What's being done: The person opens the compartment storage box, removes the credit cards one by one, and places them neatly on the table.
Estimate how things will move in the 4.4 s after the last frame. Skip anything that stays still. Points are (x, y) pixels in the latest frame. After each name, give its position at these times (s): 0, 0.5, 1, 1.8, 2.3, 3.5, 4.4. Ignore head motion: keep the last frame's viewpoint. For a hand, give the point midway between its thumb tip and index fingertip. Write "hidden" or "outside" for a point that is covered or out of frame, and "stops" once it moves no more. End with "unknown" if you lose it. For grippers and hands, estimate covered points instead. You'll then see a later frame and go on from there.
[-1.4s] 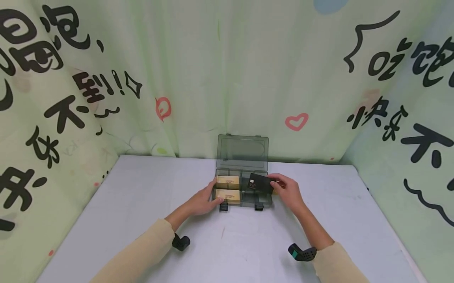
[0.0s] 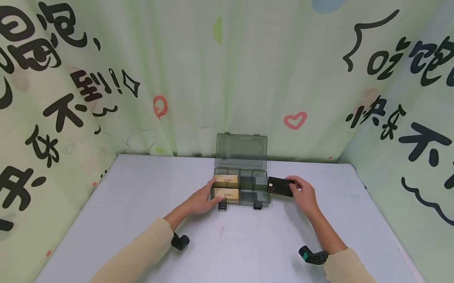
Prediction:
black credit card: (281, 187) (285, 186) (287, 193) (284, 199) stops
right hand: (293, 180) (298, 180) (299, 185) (293, 194) (291, 196) stops

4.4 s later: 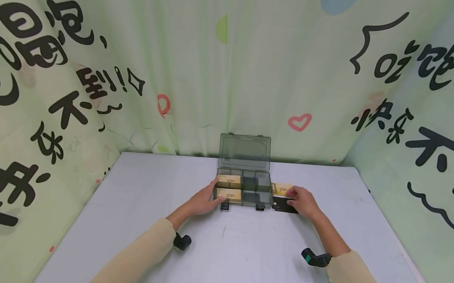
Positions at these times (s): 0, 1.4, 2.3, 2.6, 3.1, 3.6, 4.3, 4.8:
right hand: (292, 198) (270, 186) (254, 189) (250, 190) (247, 190) stops

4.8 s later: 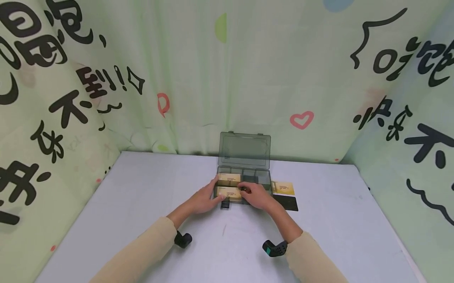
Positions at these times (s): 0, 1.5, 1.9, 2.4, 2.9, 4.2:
yellow credit card: (229, 193) (228, 193) (227, 193) (228, 192) (228, 192) (241, 181)
right hand: (244, 189) (242, 191) (240, 190) (241, 188) (243, 190) (255, 180)

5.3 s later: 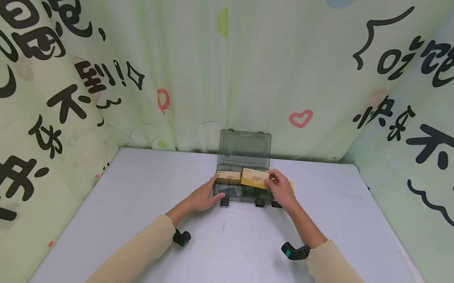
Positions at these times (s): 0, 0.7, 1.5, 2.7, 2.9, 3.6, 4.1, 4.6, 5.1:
yellow credit card: (255, 178) (264, 178) (276, 181) (288, 186) (291, 187) (299, 194) (307, 200) (310, 203) (308, 204)
right hand: (269, 176) (276, 174) (287, 175) (301, 180) (305, 181) (313, 186) (322, 194) (323, 198) (322, 198)

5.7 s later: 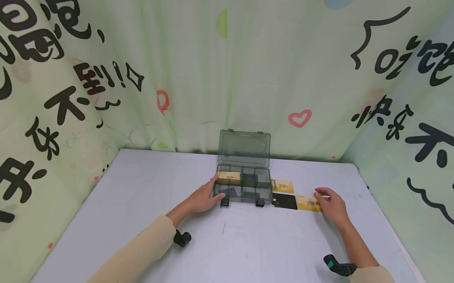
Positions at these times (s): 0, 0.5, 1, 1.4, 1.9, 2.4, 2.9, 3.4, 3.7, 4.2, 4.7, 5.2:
right hand: (319, 190) (308, 185) (295, 182) (287, 178) (278, 174) (269, 173) (263, 170) (257, 170) (255, 170) (252, 169) (248, 170) (244, 173)

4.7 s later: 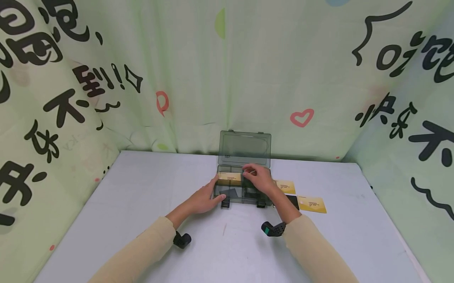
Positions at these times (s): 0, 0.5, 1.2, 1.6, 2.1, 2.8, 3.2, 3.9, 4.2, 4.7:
yellow credit card: (229, 178) (229, 178) (229, 178) (229, 177) (230, 176) (232, 175) (236, 169) (246, 170) (248, 172) (254, 175)
right hand: (249, 170) (245, 173) (245, 174) (245, 175) (245, 174) (248, 173) (252, 169) (260, 168) (263, 167) (267, 169)

